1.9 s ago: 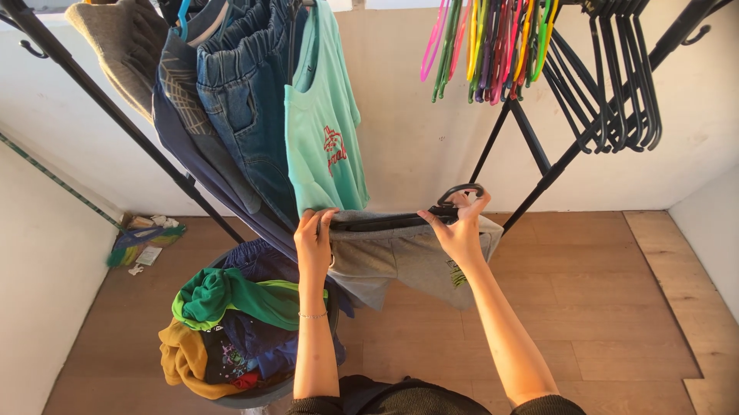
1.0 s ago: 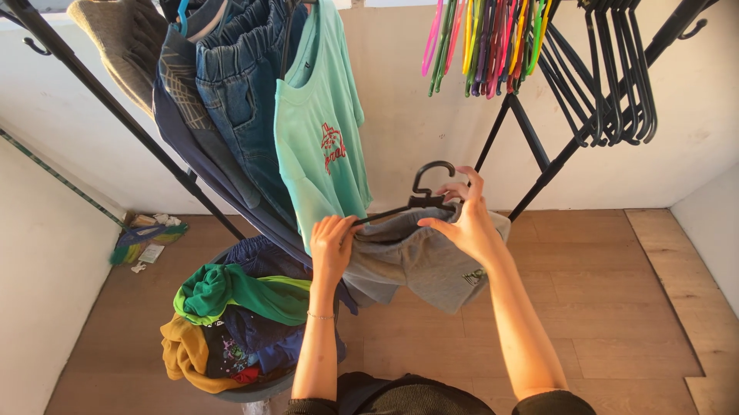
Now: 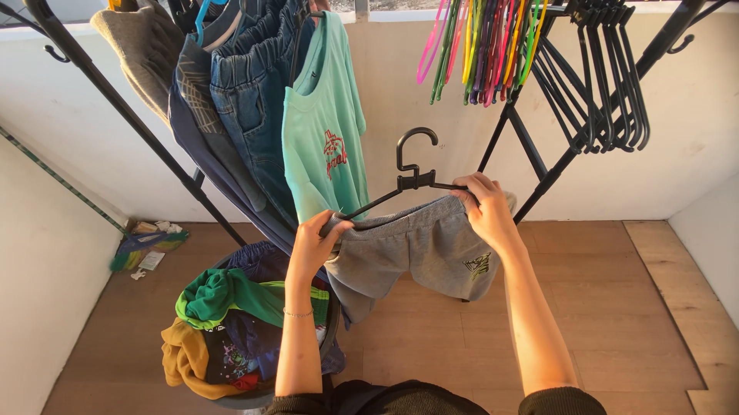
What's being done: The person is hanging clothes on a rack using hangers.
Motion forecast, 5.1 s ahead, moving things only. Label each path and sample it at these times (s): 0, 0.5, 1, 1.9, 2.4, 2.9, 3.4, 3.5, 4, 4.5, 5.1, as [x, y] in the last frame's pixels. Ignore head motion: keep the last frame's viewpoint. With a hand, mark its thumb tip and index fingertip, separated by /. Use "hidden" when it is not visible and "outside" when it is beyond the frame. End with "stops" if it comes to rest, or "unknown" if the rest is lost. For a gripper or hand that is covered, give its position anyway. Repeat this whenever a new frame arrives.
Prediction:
gray shorts: [410, 248] [401, 256] [372, 244] [368, 171] [354, 169] [333, 153] [302, 124] [288, 120] [280, 144] [290, 165] [290, 165]
black plastic hanger: [415, 183] [415, 177] [375, 144] [350, 40] [352, 32] [296, 57] stops
mint green T-shirt: [326, 136] [326, 136] [326, 136] [326, 136] [326, 136] [288, 132] [255, 135] [258, 140] [268, 167] [245, 183] [245, 183]
left hand: [347, 218]/[341, 220] [347, 221]/[333, 214] [324, 224]/[317, 211] [351, 92]/[337, 69] [322, 108]/[290, 79] [274, 112]/[277, 119] [268, 152]/[263, 145] [278, 172]/[276, 171] [297, 240]/[292, 242] [260, 291]/[260, 286] [242, 314]/[220, 282]
right hand: [453, 191]/[456, 186] [461, 183]/[464, 177] [411, 145]/[409, 136] [367, 59]/[349, 39] [327, 105]/[362, 53] [305, 124]/[322, 60] [279, 152]/[296, 98] [300, 184]/[306, 135] [340, 256]/[344, 252] [300, 303]/[307, 289] [301, 317]/[300, 287]

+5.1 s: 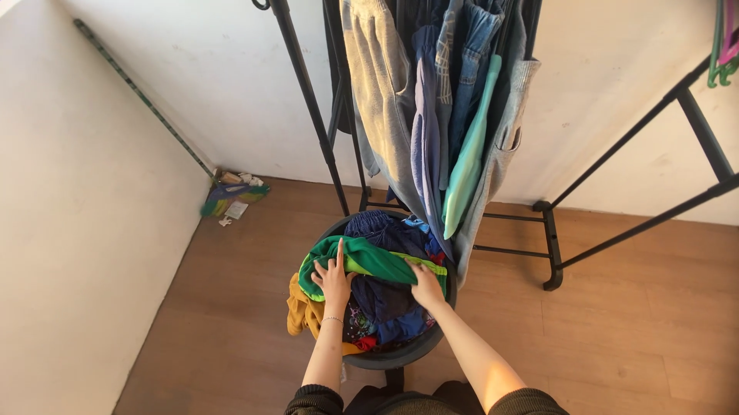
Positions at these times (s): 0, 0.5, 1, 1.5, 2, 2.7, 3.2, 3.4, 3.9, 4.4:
green pants with lime stripes: [367, 262] [379, 258] [439, 239] [608, 239] outside outside outside outside outside outside
left hand: [355, 276]/[341, 243] [358, 264]/[348, 247] [360, 249]/[355, 233] [471, 247]/[478, 233] [593, 273]/[587, 263] [682, 254]/[696, 233] [621, 195]/[609, 191] [640, 193]/[623, 188] [615, 168]/[615, 163] [646, 165]/[656, 162]
right hand: [408, 288]/[408, 259] [434, 252]/[428, 242] [514, 262]/[513, 207] [599, 243]/[595, 210] outside/[732, 229] [713, 270]/[712, 241] [716, 243]/[719, 228] [728, 227]/[730, 215] [729, 214]/outside outside

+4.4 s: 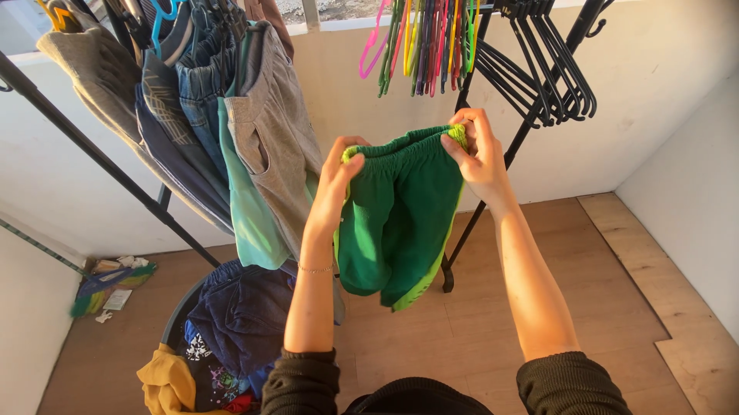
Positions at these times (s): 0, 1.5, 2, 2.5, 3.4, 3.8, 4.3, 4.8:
green pants with lime stripes: [398, 210] [382, 196] [390, 202] [390, 205] [393, 238] [400, 240] [397, 249] [392, 252]
green plastic hanger: hidden [406, 55] [409, 57] [414, 67] [410, 110] [412, 119] [438, 186] [451, 190]
left hand: [359, 155]/[368, 150] [352, 168]/[348, 151] [358, 160]/[353, 145] [357, 158]/[352, 147] [367, 179]/[362, 170] [373, 184]/[367, 174] [379, 199]/[376, 191] [371, 207]/[367, 198]
right hand: [444, 138]/[454, 127] [420, 90]/[437, 77] [434, 88]/[439, 88] [442, 103]/[448, 105] [438, 162]/[443, 161] [442, 169]/[446, 168] [462, 174]/[465, 177] [460, 186]/[491, 179]

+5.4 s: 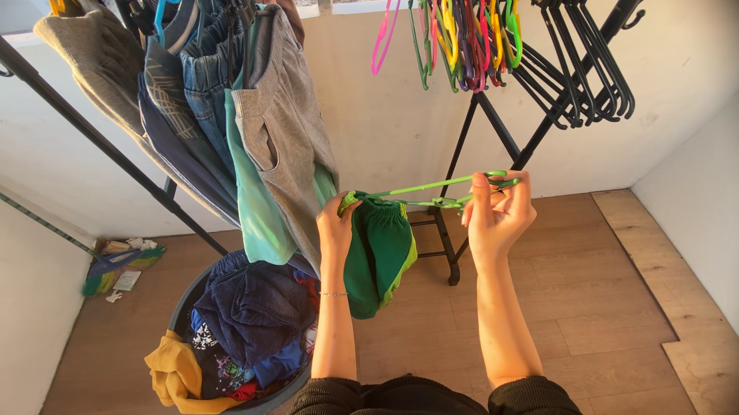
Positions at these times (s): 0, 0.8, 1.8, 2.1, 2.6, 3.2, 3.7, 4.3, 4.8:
green pants with lime stripes: [376, 248] [380, 250] [391, 267] [388, 254] [374, 245] [394, 259] [403, 267] [423, 257] [423, 263]
green plastic hanger: [436, 196] [420, 201] [459, 224] [390, 199] [387, 202] [401, 208] [421, 223] [427, 213] [425, 212]
left hand: [353, 202]/[349, 192] [354, 208]/[357, 196] [369, 209]/[369, 196] [360, 198]/[361, 195] [323, 199]/[325, 196] [333, 208]/[337, 199] [337, 205]/[345, 213] [365, 235]/[366, 217] [387, 224]/[377, 207]
right hand: [477, 176]/[488, 182] [432, 181]/[441, 185] [379, 209]/[390, 203] [386, 200]/[395, 178] [424, 188]/[418, 181] [437, 181]/[429, 187] [435, 196]/[426, 200] [430, 186]/[421, 186] [429, 179]/[420, 182]

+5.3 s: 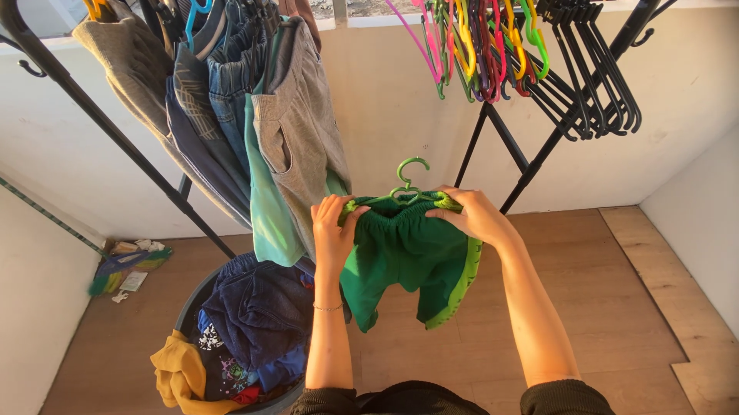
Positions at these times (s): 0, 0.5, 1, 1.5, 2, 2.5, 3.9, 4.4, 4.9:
green pants with lime stripes: [410, 254] [378, 247] [397, 246] [405, 240] [398, 235] [409, 235] [317, 152] [311, 158] [319, 144]
green plastic hanger: [405, 197] [362, 193] [383, 184] [385, 183] [371, 180] [376, 180] [294, 14] [306, 19] hidden
left hand: [365, 207]/[353, 202] [318, 205]/[310, 207] [370, 195]/[359, 178] [361, 191]/[364, 182] [351, 187]/[352, 180] [359, 191]/[352, 187] [295, 81]/[289, 76] [308, 137]/[292, 115] [305, 213]/[299, 195]
right hand: [427, 216]/[429, 188] [449, 191]/[448, 176] [412, 194]/[416, 180] [430, 192]/[428, 175] [446, 194]/[442, 184] [459, 169]/[453, 168] [322, 14]/[320, 5] [307, 80]/[318, 24] [326, 208]/[332, 170]

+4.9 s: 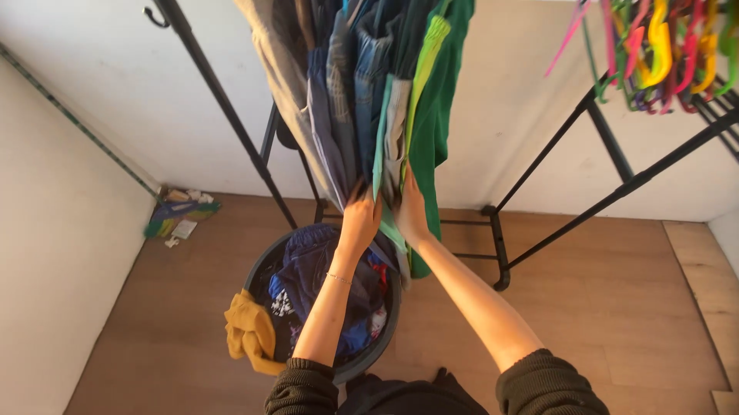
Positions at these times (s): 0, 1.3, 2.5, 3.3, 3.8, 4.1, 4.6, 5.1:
small navy shorts: [329, 282] [368, 288] [341, 270] [437, 282] [488, 269] [496, 256] [490, 244] [496, 262]
left hand: [376, 196]/[372, 177] [338, 295]/[325, 270] [334, 274]/[317, 246] [428, 272]/[421, 251] [478, 265]/[477, 244] [487, 255]/[481, 237] [479, 238]/[487, 216] [457, 208]/[463, 199]
right hand: [395, 194]/[410, 155] [380, 273]/[375, 281] [342, 276]/[342, 254] [448, 270]/[457, 250] [520, 243]/[519, 245] [542, 237]/[541, 240] [490, 252]/[503, 220] [544, 245]/[542, 231]

